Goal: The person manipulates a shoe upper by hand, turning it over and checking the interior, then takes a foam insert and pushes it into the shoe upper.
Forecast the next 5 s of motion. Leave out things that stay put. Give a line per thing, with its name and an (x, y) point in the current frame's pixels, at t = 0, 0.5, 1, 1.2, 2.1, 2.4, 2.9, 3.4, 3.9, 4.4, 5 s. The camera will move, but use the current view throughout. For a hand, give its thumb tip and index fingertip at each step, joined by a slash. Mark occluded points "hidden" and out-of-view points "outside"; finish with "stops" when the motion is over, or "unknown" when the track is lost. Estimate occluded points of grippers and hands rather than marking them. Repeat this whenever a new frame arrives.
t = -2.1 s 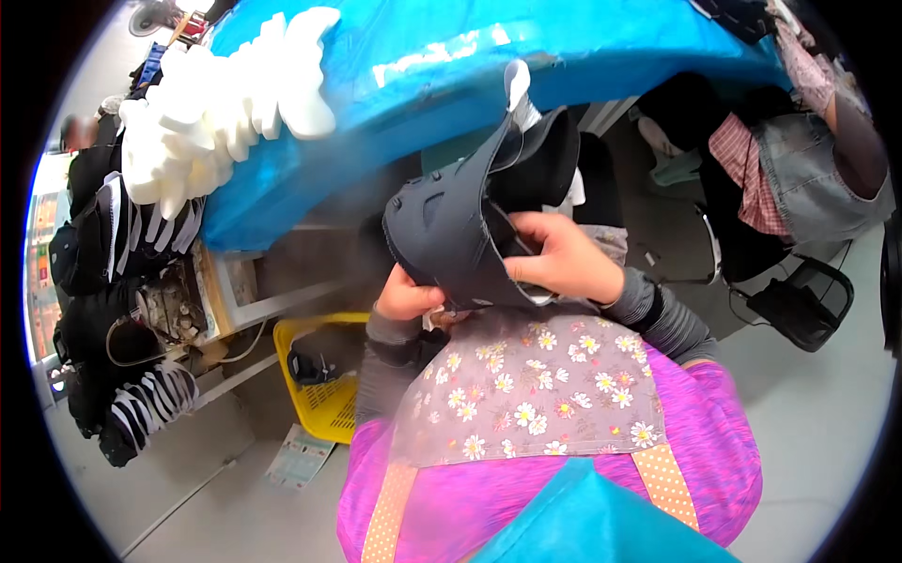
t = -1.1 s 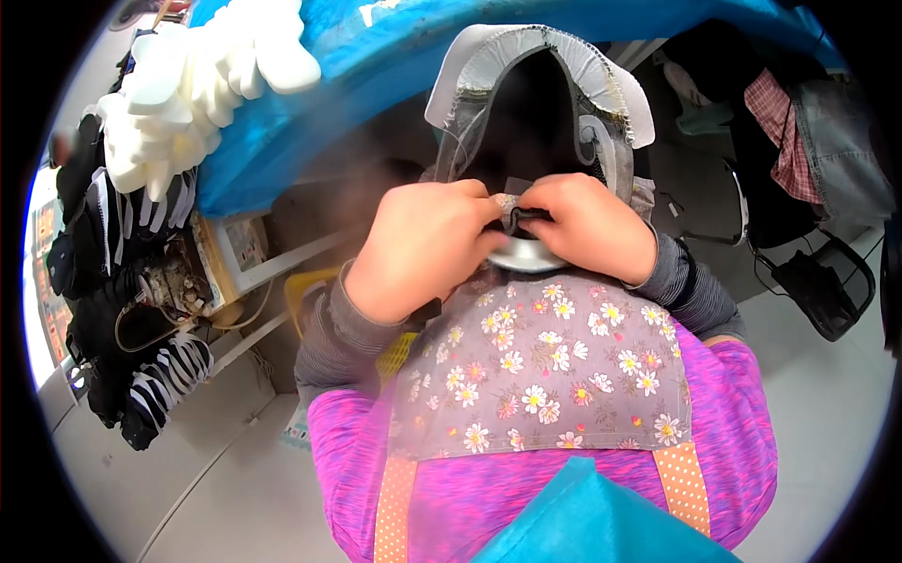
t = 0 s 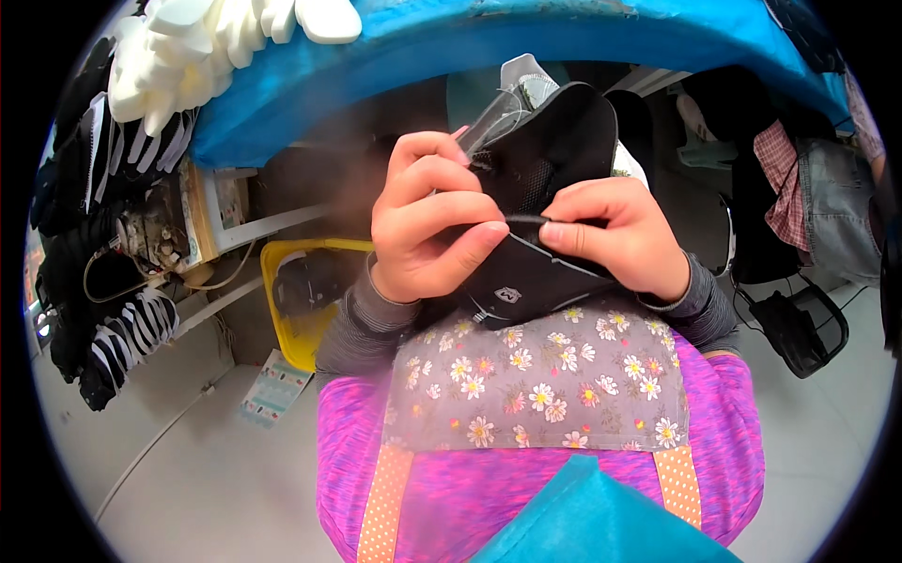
black shoe upper with white trim: (543, 190) (543, 195) (554, 187) (555, 184) (563, 158) (571, 154) (537, 180) (547, 201) (540, 222) (538, 232) (534, 232)
left hand: (508, 239)/(498, 218) (501, 205)/(496, 189) (511, 204)/(505, 189) (508, 194)/(504, 178) (512, 168)/(445, 98) (537, 210)/(474, 106) (463, 216)/(455, 135) (479, 195)/(502, 119) (479, 201)/(502, 138) (482, 204)/(497, 144) (482, 198)/(502, 150)
right hand: (543, 239)/(543, 238) (557, 241)/(547, 235) (557, 224)/(549, 227) (563, 229)/(553, 230) (558, 200)/(582, 204) (511, 214)/(506, 203) (563, 232)/(540, 187) (578, 193)/(562, 158) (537, 199)/(541, 188) (518, 205)/(535, 188) (511, 184)/(527, 177)

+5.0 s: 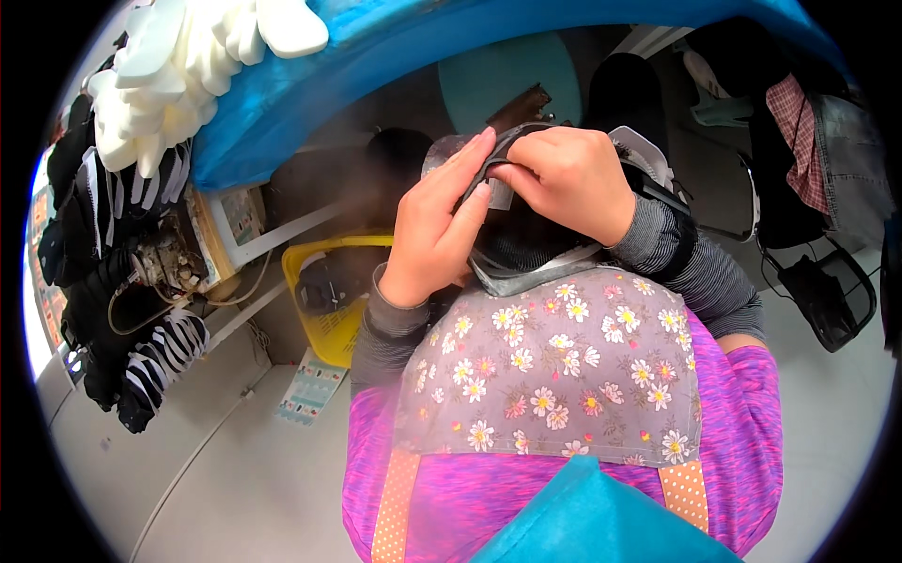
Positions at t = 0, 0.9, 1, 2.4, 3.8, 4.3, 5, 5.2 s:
black shoe upper with white trim: (533, 221) (534, 233) (533, 233) (520, 229) (518, 226) (519, 216) (506, 201) (513, 184)
left hand: (473, 192)/(488, 137) (481, 198)/(480, 157) (480, 195)/(478, 155) (467, 179)/(475, 152) (468, 182)/(472, 161) (472, 175)/(493, 146) (472, 163)/(452, 147) (458, 168)/(449, 148)
right hand: (503, 171)/(519, 162) (502, 176)/(521, 168) (498, 179)/(518, 170) (499, 197)/(526, 194) (518, 173)/(538, 170) (544, 185)/(558, 178) (526, 139)/(555, 127) (569, 110)/(587, 97)

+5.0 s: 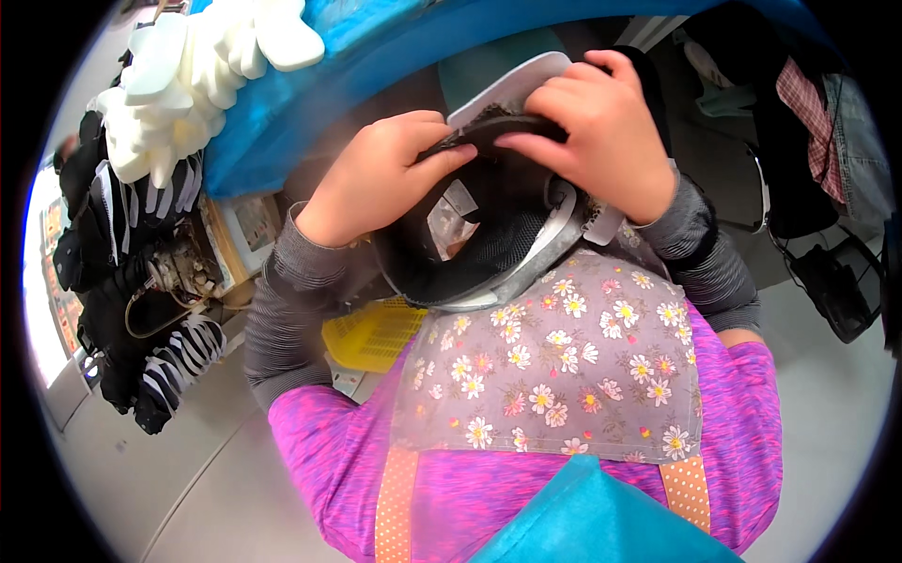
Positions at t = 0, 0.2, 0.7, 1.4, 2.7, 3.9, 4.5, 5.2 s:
black shoe upper with white trim: (500, 197) (507, 180) (493, 168) (329, 117) (434, 206) (459, 218) (461, 214) (459, 209)
left hand: (465, 162)/(447, 147) (453, 167)/(444, 148) (440, 138)/(414, 143) (278, 204)/(309, 208) (439, 217)/(418, 223) (456, 185)/(444, 188) (459, 175)/(444, 188) (457, 170)/(445, 176)
right hand: (516, 136)/(544, 122) (558, 105)/(576, 91) (495, 53)/(513, 48) (489, 96)/(493, 1) (490, 185)/(481, 165) (508, 181)/(503, 173) (492, 176)/(467, 151) (483, 168)/(488, 153)

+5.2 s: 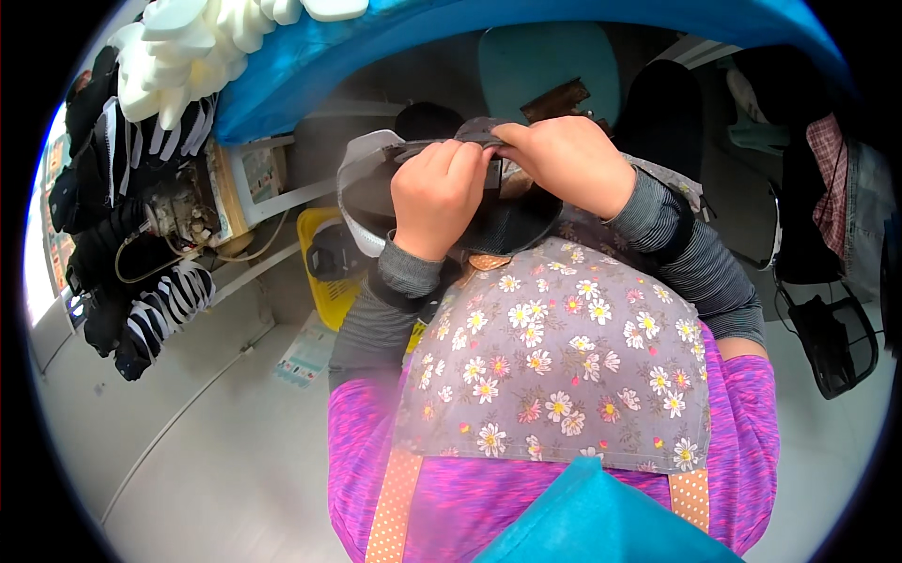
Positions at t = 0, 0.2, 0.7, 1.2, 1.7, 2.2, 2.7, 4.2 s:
black shoe upper with white trim: (483, 194) (482, 194) (467, 189) (463, 192) (470, 195) (462, 183) (452, 180) outside
left hand: (489, 154)/(475, 158) (483, 152)/(465, 161) (469, 175)/(451, 176) (455, 159)/(435, 160) (475, 161)/(463, 147) (433, 147)/(404, 144) (400, 167)/(372, 170) (341, 73)/(379, 34)
right hand: (515, 156)/(522, 142) (509, 152)/(520, 145) (510, 146)/(501, 131) (509, 155)/(502, 139) (480, 159)/(473, 139) (482, 147)/(481, 132) (492, 132)/(491, 124) (467, 25)/outside

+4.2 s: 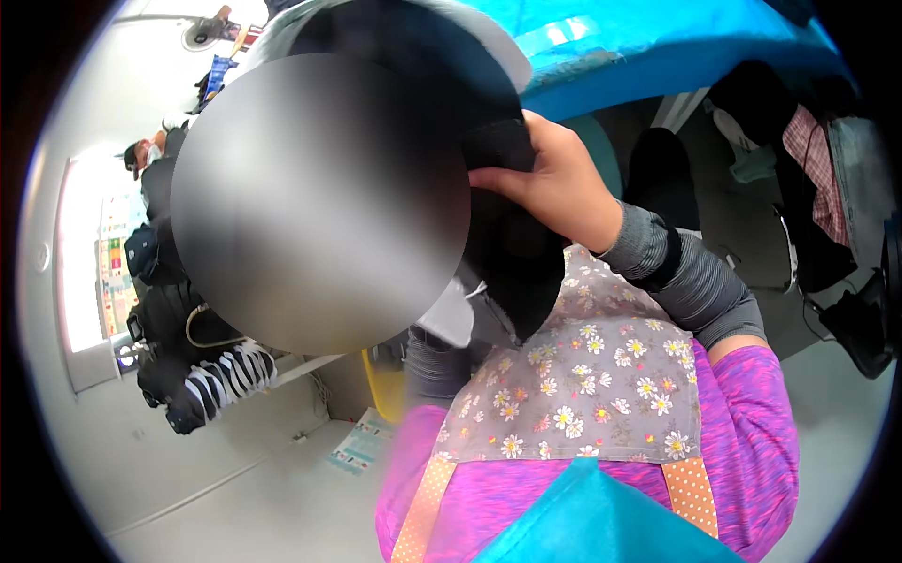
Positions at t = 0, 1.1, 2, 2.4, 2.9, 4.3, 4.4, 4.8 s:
black shoe upper with white trim: (451, 127) (357, 259) (576, 228) (582, 237) (588, 236) (573, 205) (560, 192) (442, 193)
left hand: (399, 192)/(420, 159) (368, 219)/(404, 173) (515, 291)/(513, 231) (525, 291)/(541, 248) (528, 283)/(536, 230) (503, 233)/(503, 201) (490, 227)/(486, 193) (451, 197)/(434, 175)
right hand: (472, 162)/(479, 129) (483, 237)/(485, 194) (547, 267)/(520, 235) (559, 263)/(528, 235) (565, 249)/(549, 213) (543, 220)/(533, 173) (540, 207)/(536, 155) (490, 204)/(493, 147)

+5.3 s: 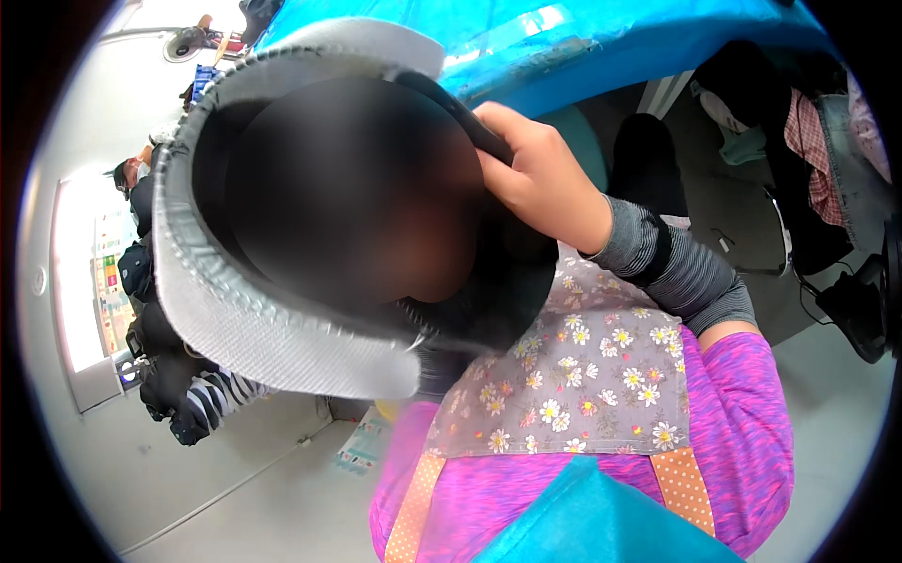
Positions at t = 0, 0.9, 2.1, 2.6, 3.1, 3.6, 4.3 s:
black shoe upper with white trim: (352, 211) (385, 314) (610, 203) (622, 181) (623, 206) (614, 246) (643, 235)
left hand: (378, 189)/(417, 154) (395, 199)/(430, 165) (530, 185)/(514, 163) (552, 215)/(552, 212) (562, 206)/(522, 217) (552, 232)/(526, 229) (583, 246)/(544, 250)
right hand: (450, 165)/(460, 140) (469, 198)/(469, 178) (555, 104)/(536, 86) (565, 113)/(543, 103) (556, 121)/(558, 123) (528, 156)/(532, 135) (608, 104)/(587, 102)

